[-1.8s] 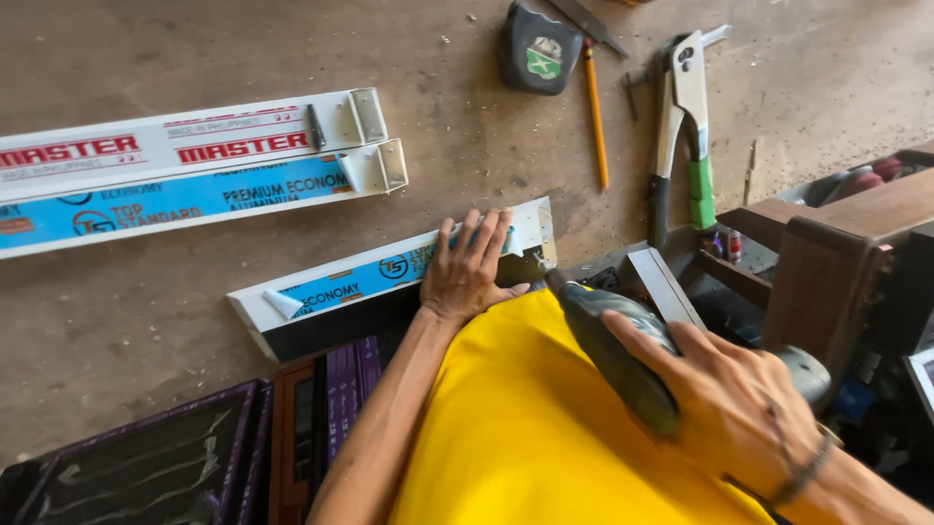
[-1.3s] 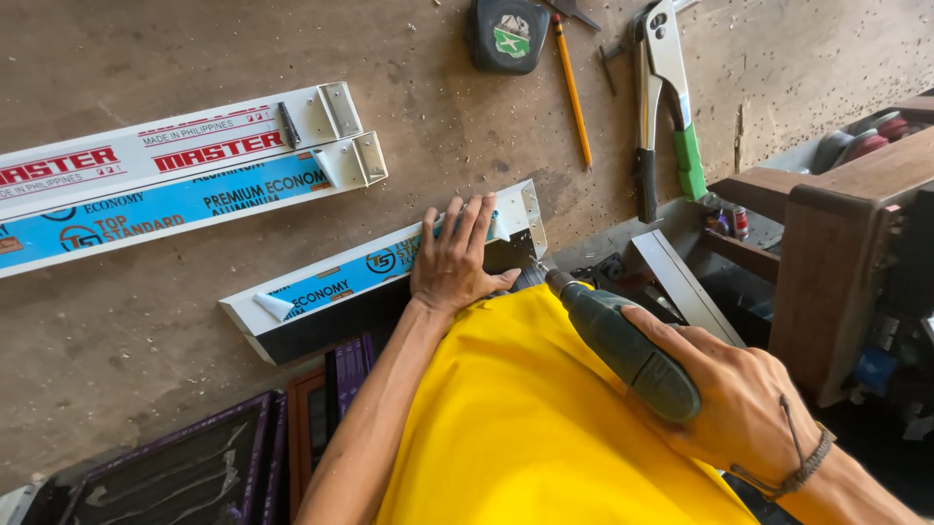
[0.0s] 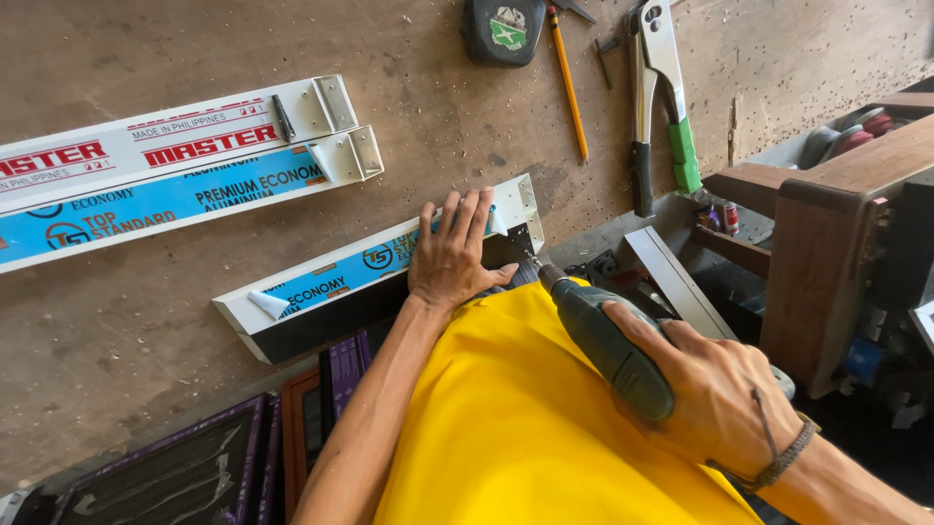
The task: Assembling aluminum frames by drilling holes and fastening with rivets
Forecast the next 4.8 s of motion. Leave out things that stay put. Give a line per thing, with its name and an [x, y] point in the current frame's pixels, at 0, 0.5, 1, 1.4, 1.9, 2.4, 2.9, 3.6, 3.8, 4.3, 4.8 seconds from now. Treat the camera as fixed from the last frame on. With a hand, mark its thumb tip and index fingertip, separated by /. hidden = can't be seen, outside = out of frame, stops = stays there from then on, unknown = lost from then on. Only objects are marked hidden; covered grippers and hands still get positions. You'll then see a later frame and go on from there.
dark green electric drill: [616, 347] [615, 339] [612, 339] [615, 325] [721, 346] [825, 267] [830, 243] [683, 287] [657, 287] [649, 299] [641, 288]
short white aluminum tube with blue label: [376, 258] [376, 260] [376, 260] [375, 257] [373, 261] [101, 409] [356, 312] [437, 286] [435, 288] [419, 298] [416, 298]
short aluminum tube with black face: [382, 302] [383, 300] [382, 301] [384, 299] [385, 301] [137, 363] [342, 273] [420, 252] [416, 253] [402, 263] [397, 264]
left hand: [518, 265]/[487, 189] [519, 264]/[487, 191] [517, 264]/[487, 191] [518, 263]/[486, 190] [515, 271]/[482, 187] [185, 328]/outside [277, 295]/[226, 361] [469, 286]/[457, 212] [474, 286]/[467, 214] [469, 294]/[450, 216] [474, 297]/[450, 218]
right hand: [622, 394]/[611, 300] [625, 387]/[608, 293] [635, 393]/[598, 295] [607, 385]/[572, 297] [727, 398]/[724, 298] [812, 316]/[845, 231] [809, 298]/[833, 204] [685, 332]/[693, 254] [656, 331]/[664, 259] [654, 341]/[657, 268] [647, 330]/[646, 255]

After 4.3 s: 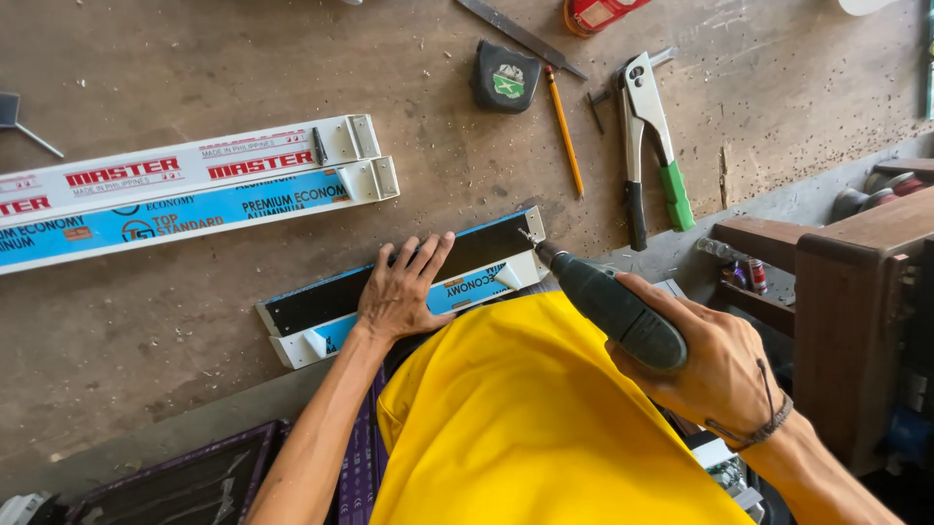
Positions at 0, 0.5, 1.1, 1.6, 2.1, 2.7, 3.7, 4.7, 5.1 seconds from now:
dark green electric drill: [616, 309] [608, 298] [606, 294] [592, 285] [589, 274] [595, 287] [611, 305] [603, 312] [594, 311]
right hand: [621, 350]/[622, 280] [613, 338]/[612, 267] [612, 336]/[610, 265] [602, 321]/[583, 243] [602, 311]/[580, 231] [614, 339]/[579, 249] [623, 347]/[605, 262] [613, 355]/[597, 273] [610, 354]/[588, 270]

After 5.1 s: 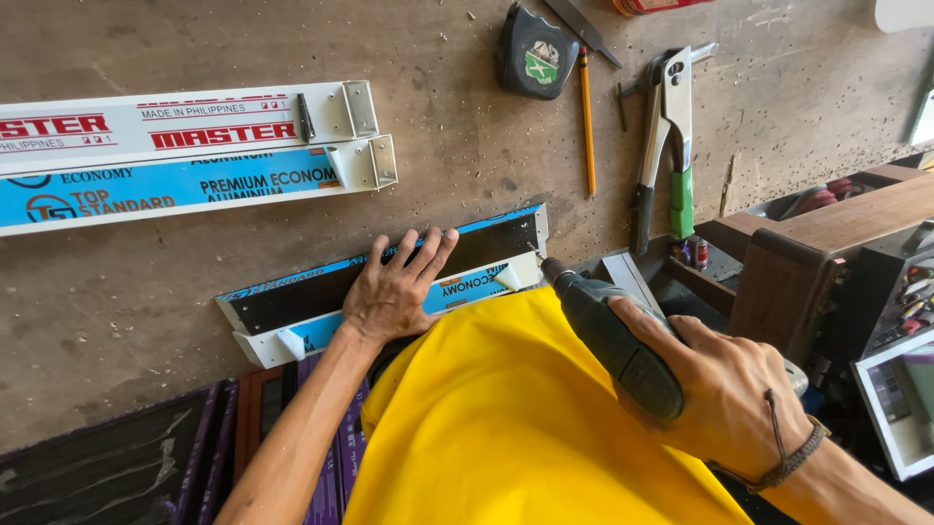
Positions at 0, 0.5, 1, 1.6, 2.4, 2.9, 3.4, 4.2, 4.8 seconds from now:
dark green electric drill: [617, 343] [615, 339] [617, 312] [640, 364] [623, 362] [608, 359] [604, 363] [619, 357] [628, 362]
right hand: [630, 389]/[615, 300] [638, 397]/[609, 297] [620, 360]/[584, 297] [641, 408]/[648, 329] [623, 406]/[624, 319] [620, 410]/[610, 320] [619, 431]/[601, 322] [631, 417]/[590, 333] [629, 398]/[586, 342]

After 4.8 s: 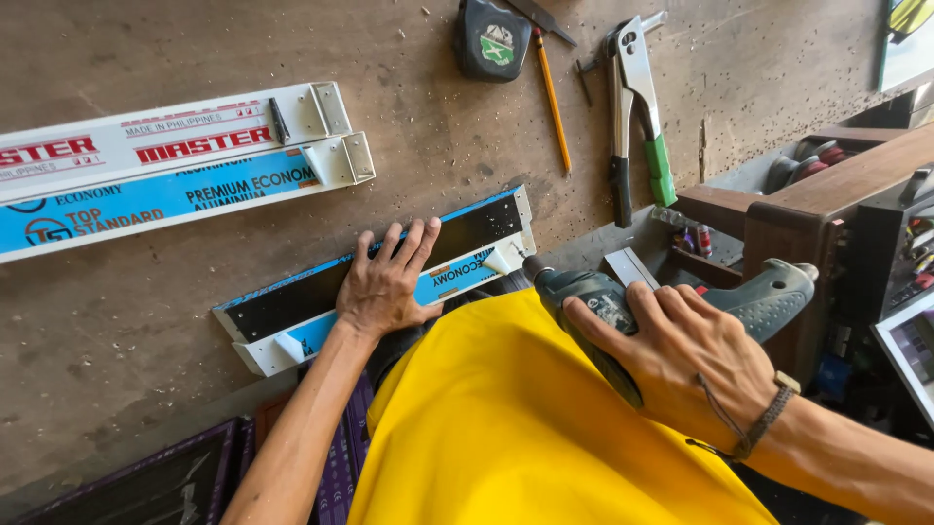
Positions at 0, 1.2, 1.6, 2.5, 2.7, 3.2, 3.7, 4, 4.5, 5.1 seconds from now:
dark green electric drill: [613, 318] [622, 335] [611, 337] [602, 341] [602, 341] [603, 327] [604, 326] [607, 331] [615, 331] [624, 327]
right hand: [619, 355]/[568, 303] [633, 380]/[625, 301] [626, 381]/[612, 301] [615, 396]/[598, 303] [617, 387]/[595, 302] [620, 369]/[598, 291] [616, 370]/[597, 290] [619, 380]/[593, 299] [632, 385]/[586, 310] [623, 362]/[578, 304]

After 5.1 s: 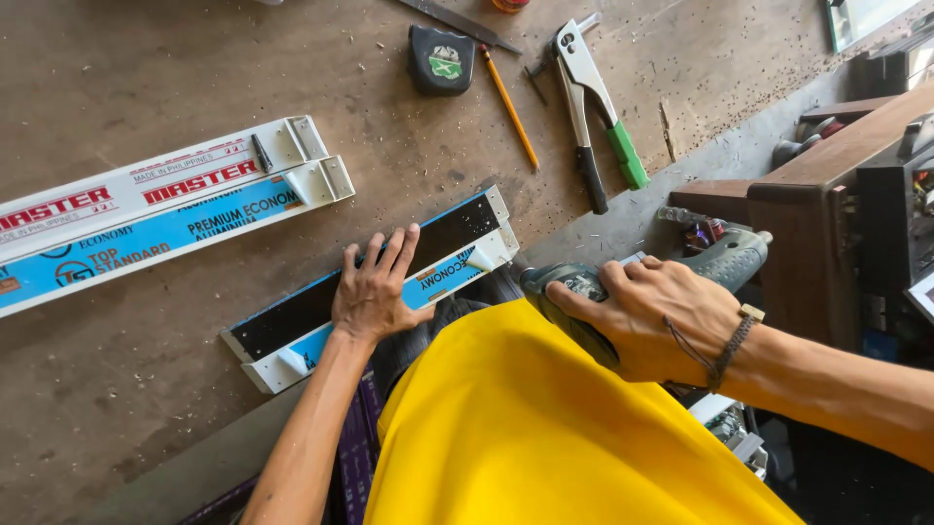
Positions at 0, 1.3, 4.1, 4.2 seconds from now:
dark green electric drill: [598, 299] [704, 51] [700, 70] [700, 70]
short white aluminum tube with blue label: [382, 309] outside [769, 199] [745, 217]
short aluminum tube with black face: [365, 280] outside outside outside
long white aluminum tube with blue label: [158, 242] [158, 242] [247, 266] [258, 265]
left hand: [436, 304]/[414, 225] outside [327, 262]/[336, 214] [377, 263]/[378, 202]
right hand: [603, 334]/[551, 284] [678, 100]/[747, 31] [643, 233]/[648, 190] [584, 220]/[596, 187]

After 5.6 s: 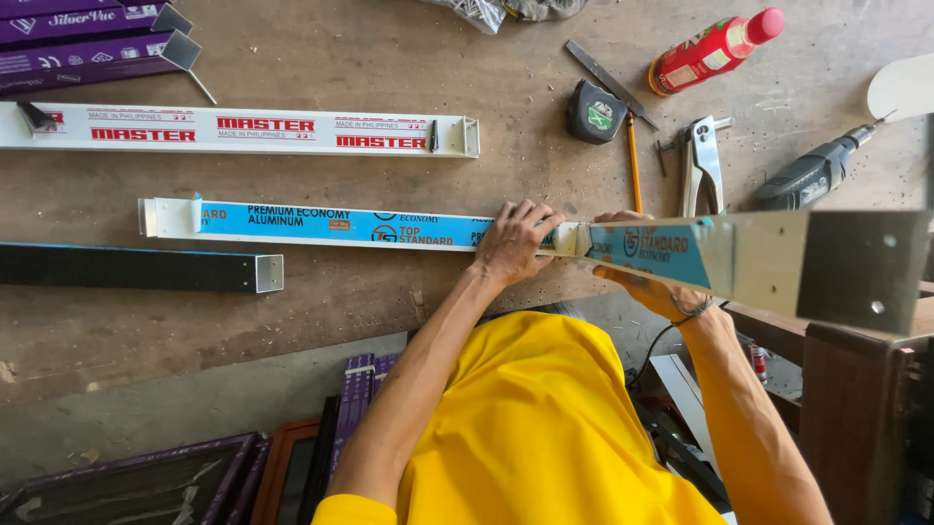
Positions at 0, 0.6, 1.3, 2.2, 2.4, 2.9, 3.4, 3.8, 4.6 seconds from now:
short white aluminum tube with blue label: [700, 255] [726, 280] [713, 276] [719, 280] [519, 297] [519, 326] [538, 327] [576, 298] [552, 312]
long white aluminum tube with blue label: [365, 229] [367, 226] [424, 234] [482, 223] [483, 225] [456, 226] [449, 219] [432, 221] [451, 213]
hand riveter with green and black handles: [703, 175] [703, 175] [703, 175] [703, 175] [703, 175] [703, 175] [739, 176] [779, 156] [779, 156]
left hand: [550, 256]/[558, 222] [564, 266]/[577, 214] [592, 267]/[620, 229] [612, 270]/[607, 232] [612, 270]/[600, 229] [579, 252]/[588, 232] [570, 247]/[576, 234] [549, 257]/[548, 242] [570, 247]/[570, 235]
right hand: [589, 258]/[601, 234] [610, 274]/[631, 224] [727, 331]/[692, 225] [726, 307]/[705, 238] [767, 291]/[741, 199] [645, 204]/[670, 176] [712, 198]/[743, 176] [636, 279]/[613, 247] [716, 275]/[720, 220]

